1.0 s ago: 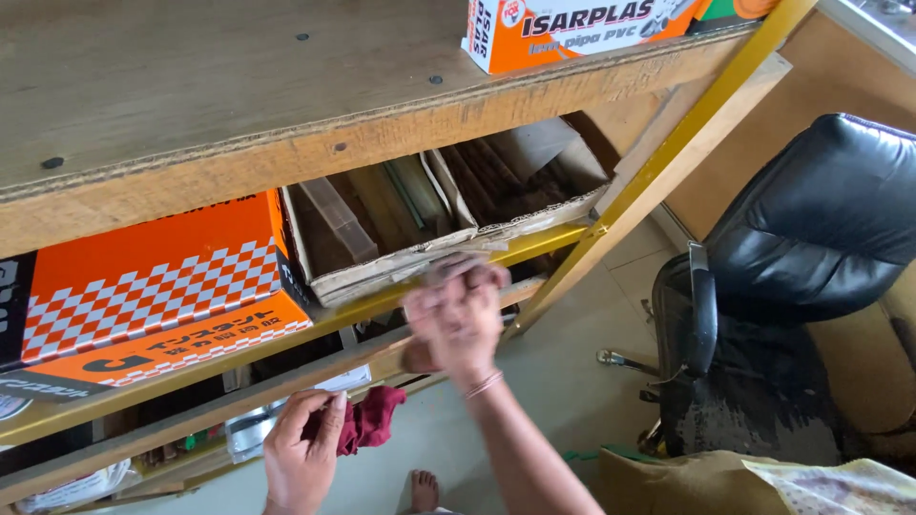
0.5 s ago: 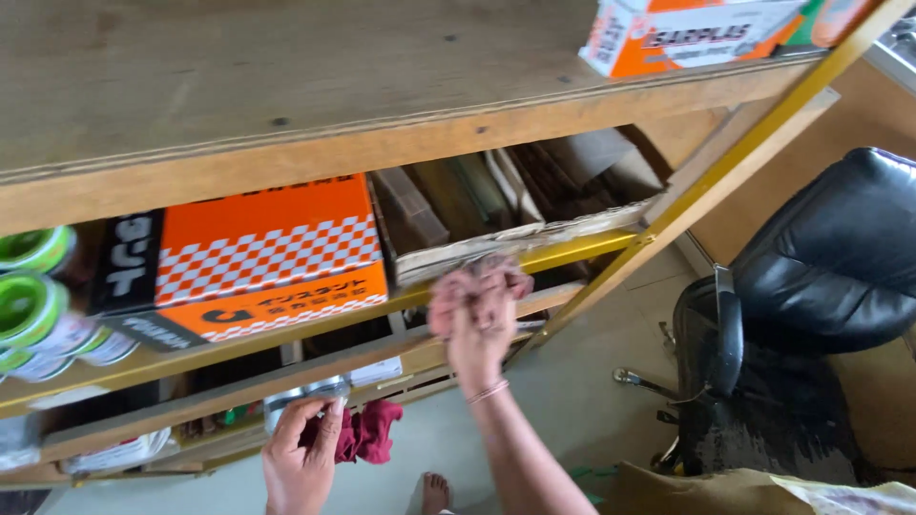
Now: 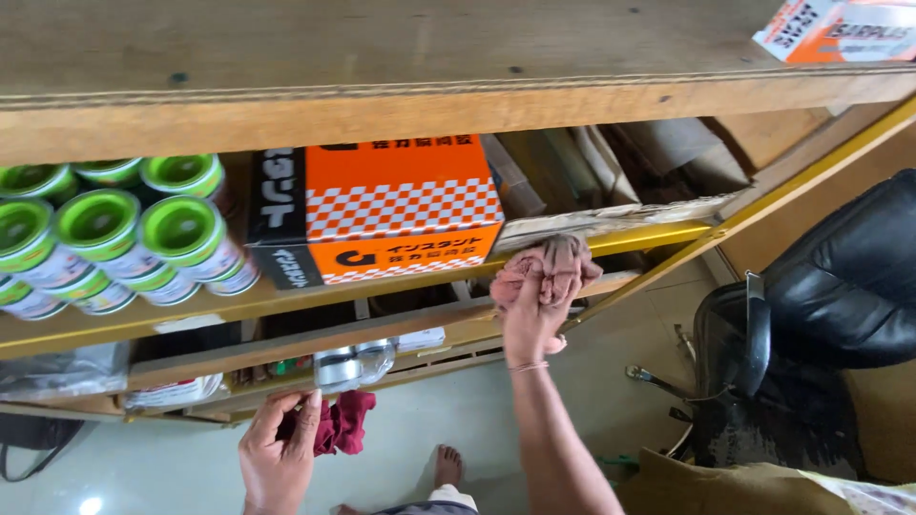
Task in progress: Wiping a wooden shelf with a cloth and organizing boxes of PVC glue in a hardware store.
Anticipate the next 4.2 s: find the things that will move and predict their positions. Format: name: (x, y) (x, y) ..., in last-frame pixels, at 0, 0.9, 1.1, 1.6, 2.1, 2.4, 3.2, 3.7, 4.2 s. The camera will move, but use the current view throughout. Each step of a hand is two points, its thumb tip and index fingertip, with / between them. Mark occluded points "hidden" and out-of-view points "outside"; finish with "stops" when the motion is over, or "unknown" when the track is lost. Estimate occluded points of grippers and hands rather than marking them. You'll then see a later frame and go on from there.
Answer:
dusty pink cloth: (545, 275) (303, 317) (339, 314) (269, 322) (261, 330) (212, 339) (51, 359) (153, 340) (175, 330)
dark red cloth: (341, 422) (284, 435) (273, 443) (182, 500) (196, 471) (174, 461) outside outside outside
left hand: (318, 402)/(313, 396) (263, 413)/(262, 410) (237, 427)/(237, 427) (145, 484)/(151, 481) (156, 458)/(161, 458) (135, 450)/(142, 455) outside outside outside
right hand: (532, 267)/(568, 261) (295, 333)/(309, 310) (311, 330)/(330, 291) (259, 328)/(253, 329) (250, 345)/(246, 321) (198, 366)/(210, 334) (52, 365)/(63, 348) (159, 340)/(161, 334) (154, 343)/(180, 323)

